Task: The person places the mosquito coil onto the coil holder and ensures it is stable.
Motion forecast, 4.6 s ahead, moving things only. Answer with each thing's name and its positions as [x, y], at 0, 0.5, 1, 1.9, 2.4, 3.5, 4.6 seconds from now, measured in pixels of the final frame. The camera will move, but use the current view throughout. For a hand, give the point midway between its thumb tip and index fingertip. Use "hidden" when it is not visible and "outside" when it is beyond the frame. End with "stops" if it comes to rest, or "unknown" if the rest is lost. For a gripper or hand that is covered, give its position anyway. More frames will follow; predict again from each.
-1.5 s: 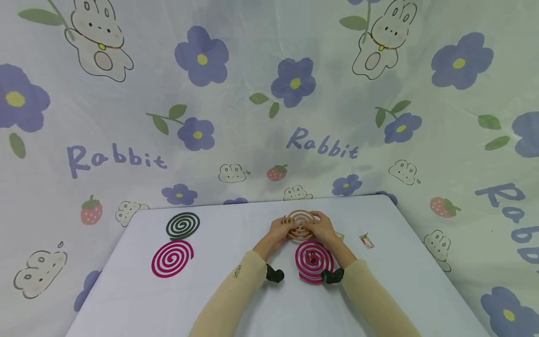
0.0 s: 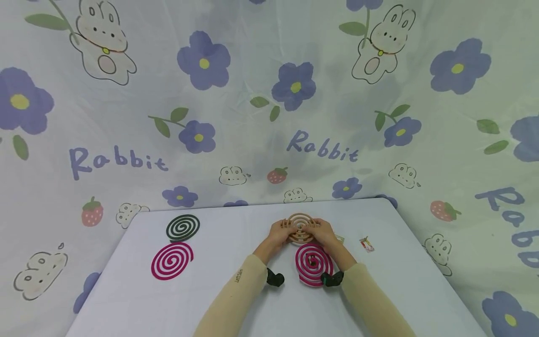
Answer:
left hand: [290, 226] [291, 227] [288, 226] [280, 225] [271, 231] [269, 252] [220, 270]
right hand: [302, 226] [302, 227] [302, 227] [310, 223] [311, 224] [280, 251] [258, 270]

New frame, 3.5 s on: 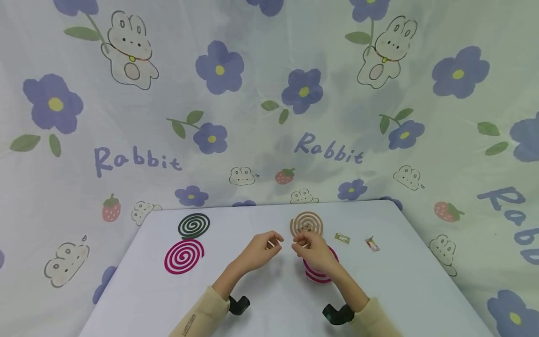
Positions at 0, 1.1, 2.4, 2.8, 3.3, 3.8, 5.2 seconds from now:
magenta spiral mosquito coil: [184, 256] [184, 256] [184, 256] [184, 256] [184, 256] [183, 257] [194, 259]
left hand: [278, 247] [231, 264] [181, 263] [169, 260] [163, 256] [163, 254] [177, 259]
right hand: [288, 247] [267, 265] [245, 276] [238, 280] [232, 284] [231, 285] [218, 276]

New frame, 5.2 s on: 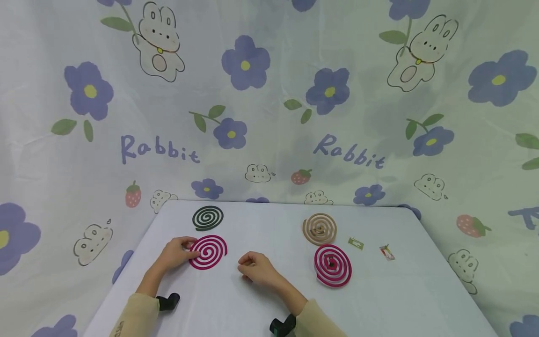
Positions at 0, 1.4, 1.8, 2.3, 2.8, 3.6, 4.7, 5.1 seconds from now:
magenta spiral mosquito coil: [207, 252] [208, 251] [207, 252] [207, 252] [209, 249] [226, 239] [253, 238] [261, 239]
left hand: [191, 250] [190, 250] [190, 250] [188, 250] [189, 245] [205, 236] [232, 238] [240, 237]
right hand: [231, 270] [215, 259] [215, 258] [214, 259] [215, 248] [234, 235] [260, 234] [268, 238]

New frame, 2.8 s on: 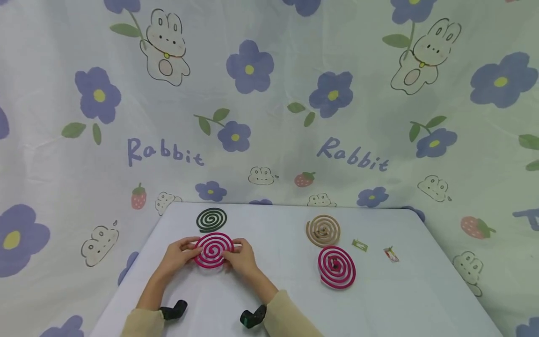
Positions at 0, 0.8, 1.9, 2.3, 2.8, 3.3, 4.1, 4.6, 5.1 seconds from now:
magenta spiral mosquito coil: [213, 250] [230, 241] [257, 239] [265, 240] [276, 244] [290, 243] [307, 244] [315, 240] [324, 230]
left hand: [193, 246] [209, 238] [236, 240] [244, 238] [257, 238] [271, 237] [292, 240] [298, 234] [308, 222]
right hand: [219, 250] [238, 236] [264, 235] [272, 239] [284, 243] [296, 244] [312, 245] [317, 242] [325, 231]

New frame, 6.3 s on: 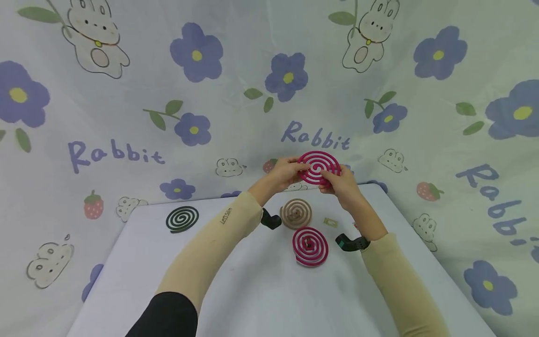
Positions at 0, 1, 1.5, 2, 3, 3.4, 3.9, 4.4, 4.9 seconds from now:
magenta spiral mosquito coil: [318, 168] [326, 175] [328, 185] [329, 194] [331, 208] [331, 210] stops
left hand: [305, 162] [314, 172] [317, 181] [318, 191] [320, 206] [319, 209] [318, 210] stops
right hand: [320, 169] [329, 174] [332, 185] [333, 195] [334, 209] [333, 212] stops

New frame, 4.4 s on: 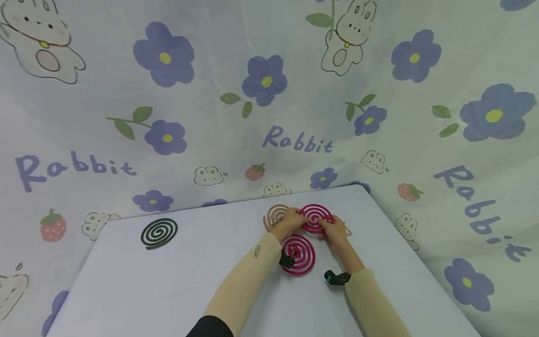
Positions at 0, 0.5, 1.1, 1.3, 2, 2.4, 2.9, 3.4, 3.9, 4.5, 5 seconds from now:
right hand: [318, 219] [317, 220] [317, 220] [317, 220] [318, 220] [318, 220] [318, 220] [319, 223] [319, 223] [321, 225] [326, 229]

